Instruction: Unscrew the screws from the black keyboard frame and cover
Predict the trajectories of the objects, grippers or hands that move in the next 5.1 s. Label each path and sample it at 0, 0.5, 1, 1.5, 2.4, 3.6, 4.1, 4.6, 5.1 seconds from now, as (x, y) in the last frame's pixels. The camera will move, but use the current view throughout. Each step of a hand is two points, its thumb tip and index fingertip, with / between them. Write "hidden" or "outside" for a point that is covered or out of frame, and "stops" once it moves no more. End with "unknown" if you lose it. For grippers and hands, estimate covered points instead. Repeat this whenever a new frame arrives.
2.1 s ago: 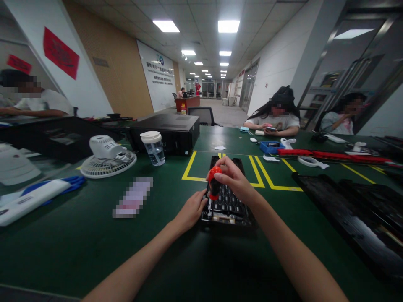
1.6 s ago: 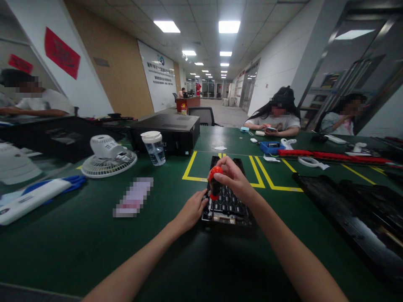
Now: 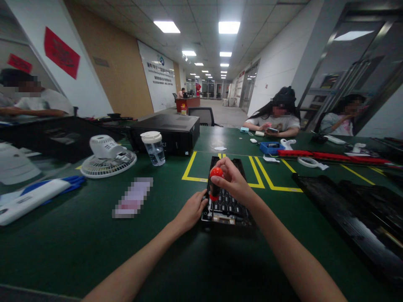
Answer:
right hand: (211, 179)/(217, 171) (214, 177)/(206, 172) (216, 176)/(208, 167) (217, 176)/(214, 172) (222, 169)/(213, 169) (223, 174)/(216, 170) (223, 174)/(218, 171) (222, 173)/(219, 170) (223, 174)/(222, 169)

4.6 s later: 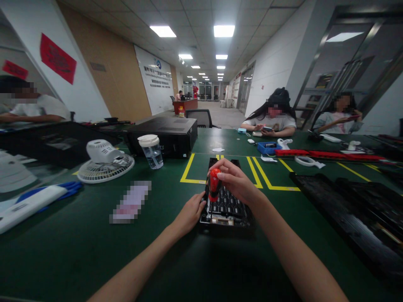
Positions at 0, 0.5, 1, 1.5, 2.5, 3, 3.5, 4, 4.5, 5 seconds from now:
right hand: (217, 175)/(215, 171) (218, 175)/(217, 171) (219, 176)/(221, 171) (217, 176)/(223, 172) (215, 174)/(222, 170) (214, 173)/(221, 169) (214, 174)/(217, 167) (213, 175)/(215, 170) (211, 179)/(210, 166) (217, 175)/(206, 164)

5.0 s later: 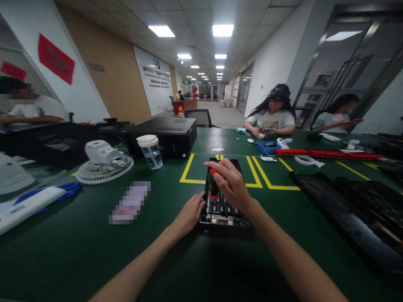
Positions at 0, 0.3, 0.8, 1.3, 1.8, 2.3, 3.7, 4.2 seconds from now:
right hand: (216, 175)/(205, 164) (220, 173)/(204, 164) (218, 174)/(206, 165) (218, 177)/(206, 169) (217, 177)/(206, 170) (217, 178)/(207, 172) (212, 183)/(209, 175) (211, 183)/(210, 175)

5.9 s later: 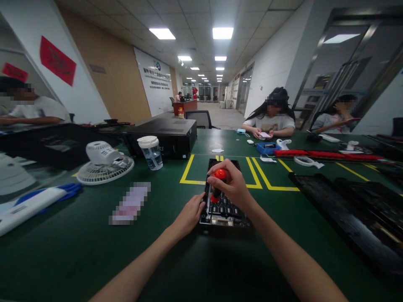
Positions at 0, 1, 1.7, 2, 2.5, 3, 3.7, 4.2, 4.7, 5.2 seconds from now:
right hand: (209, 180)/(214, 175) (211, 179)/(214, 178) (225, 168)/(216, 174) (224, 168)/(217, 173) (223, 169)/(218, 173) (220, 173)/(221, 173) (218, 174)/(222, 174) stops

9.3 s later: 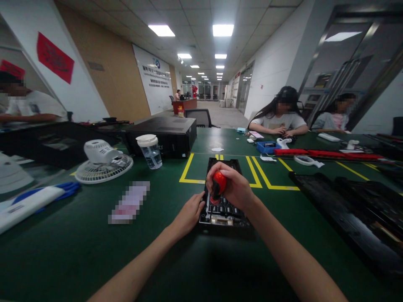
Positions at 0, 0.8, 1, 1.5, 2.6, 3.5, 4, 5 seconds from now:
red and black screwdriver: (217, 190) (217, 191) (216, 191) (215, 191) (213, 189) (212, 189) (213, 189) (249, 178)
right hand: (223, 172)/(214, 176) (221, 171)/(215, 176) (221, 171)/(214, 175) (220, 172)/(215, 174) (218, 174)/(215, 173) (215, 173)/(214, 173) (214, 172)/(214, 173) (233, 184)/(237, 167)

